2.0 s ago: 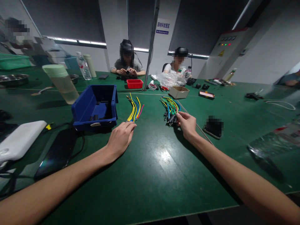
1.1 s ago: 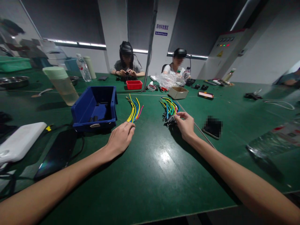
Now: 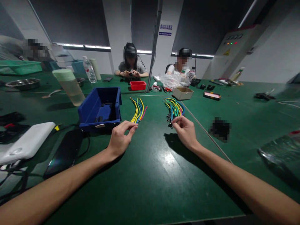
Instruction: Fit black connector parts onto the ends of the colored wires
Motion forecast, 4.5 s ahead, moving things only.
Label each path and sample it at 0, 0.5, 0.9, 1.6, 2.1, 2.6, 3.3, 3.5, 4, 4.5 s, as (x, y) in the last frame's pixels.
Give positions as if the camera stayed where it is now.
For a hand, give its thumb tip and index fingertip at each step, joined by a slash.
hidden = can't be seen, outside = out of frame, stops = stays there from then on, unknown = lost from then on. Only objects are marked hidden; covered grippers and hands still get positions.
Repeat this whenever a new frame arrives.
yellow-green wire with ring terminal: (142, 109) (143, 110) (146, 114) (161, 124) (168, 120) (195, 118) (200, 122) (188, 118) stops
left hand: (136, 127)/(138, 127) (138, 132)/(141, 130) (139, 135)/(144, 132) (145, 152)/(154, 148) (149, 156)/(158, 153) (148, 156)/(158, 155) (145, 151)/(151, 151) (147, 150)/(152, 149) (146, 152)/(152, 151) (146, 145)/(150, 143)
right hand: (173, 123)/(173, 123) (164, 130)/(163, 131) (163, 131)/(162, 132) (162, 131)/(156, 135) (164, 128)/(164, 130) (168, 129)/(168, 132) (161, 138)/(160, 144) (161, 134)/(161, 141) (159, 141)/(160, 141) (161, 138)/(166, 136)

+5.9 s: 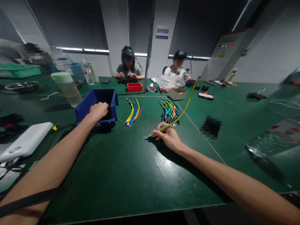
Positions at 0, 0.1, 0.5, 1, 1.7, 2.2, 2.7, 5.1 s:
yellow-green wire with ring terminal: (181, 115) (181, 115) (182, 114) (181, 114) (182, 114) (181, 112) (175, 111) (172, 109)
left hand: (108, 111)/(107, 110) (108, 110)/(107, 108) (108, 107)/(106, 104) unknown
right hand: (153, 131)/(157, 130) (153, 131)/(157, 129) (153, 132)/(157, 130) (153, 132)/(157, 129) (153, 130)/(157, 129) (154, 127)/(156, 125) (146, 117)/(150, 117) (144, 116)/(148, 117)

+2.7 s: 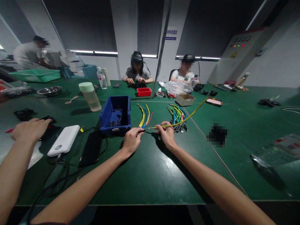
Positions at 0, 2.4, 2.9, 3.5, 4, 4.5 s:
black connector sleeve: (142, 130) hidden (155, 133) (143, 132) stops
right hand: (157, 125)/(161, 125) (156, 123)/(159, 124) (157, 124)/(160, 124) (160, 128)/(164, 129) stops

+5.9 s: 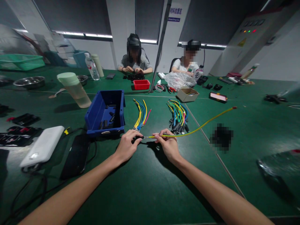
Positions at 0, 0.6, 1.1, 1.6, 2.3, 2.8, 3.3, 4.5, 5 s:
yellow-green wire with ring terminal: (195, 131) (194, 131) (192, 131) (191, 131) stops
black connector sleeve: (140, 137) (140, 139) (141, 138) (142, 139) (142, 140) (143, 141) stops
left hand: (141, 138)/(144, 138) (142, 140)/(145, 139) (143, 140)/(145, 138) (143, 141)/(145, 141) (143, 142)/(145, 141) (144, 143)/(145, 142) (144, 144)/(146, 142) stops

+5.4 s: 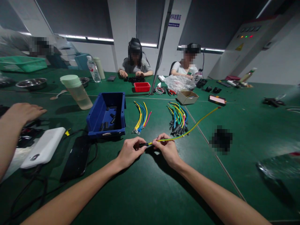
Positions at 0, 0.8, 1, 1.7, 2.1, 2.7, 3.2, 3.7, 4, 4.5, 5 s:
yellow-green wire with ring terminal: (189, 132) (190, 131) (190, 131) (189, 131) (189, 131) (186, 129) (184, 128) (181, 126) (177, 125) (169, 122) (170, 123)
black connector sleeve: (143, 144) (144, 145) (144, 145) (144, 146) (144, 146) (145, 146) (145, 146) (150, 147) stops
left hand: (146, 147)/(146, 145) (146, 148)/(146, 145) (146, 148)/(146, 145) (147, 148)/(147, 146) (147, 148)/(147, 146) (147, 149)/(148, 147) (147, 149)/(149, 147) (146, 151)/(150, 148) (147, 150)/(151, 148) (147, 152)/(150, 153) (147, 151)/(151, 150)
right hand: (153, 142)/(158, 141) (153, 143)/(158, 142) (152, 143)/(158, 142) (152, 143)/(157, 142) (152, 143)/(157, 143) (152, 143)/(157, 141) (152, 143)/(157, 142) (152, 141)/(157, 139) (153, 141)/(156, 134) (149, 146)/(152, 132) (150, 144)/(153, 130)

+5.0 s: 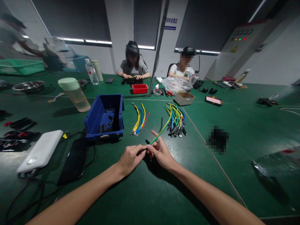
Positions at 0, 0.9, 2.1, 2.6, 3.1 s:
yellow-green wire with ring terminal: (167, 124) (176, 116) (175, 116) (176, 113) (177, 113)
black connector sleeve: (147, 148) (156, 136) hidden hidden hidden
left hand: (145, 152)/(149, 150) (142, 147)/(144, 146) (140, 145)/(137, 135) (138, 145)/(137, 135) (138, 144)/(137, 135)
right hand: (148, 145)/(151, 131) (159, 134)/(166, 120) (172, 128)/(171, 126) (179, 127)/(176, 125) (178, 129)/(176, 128)

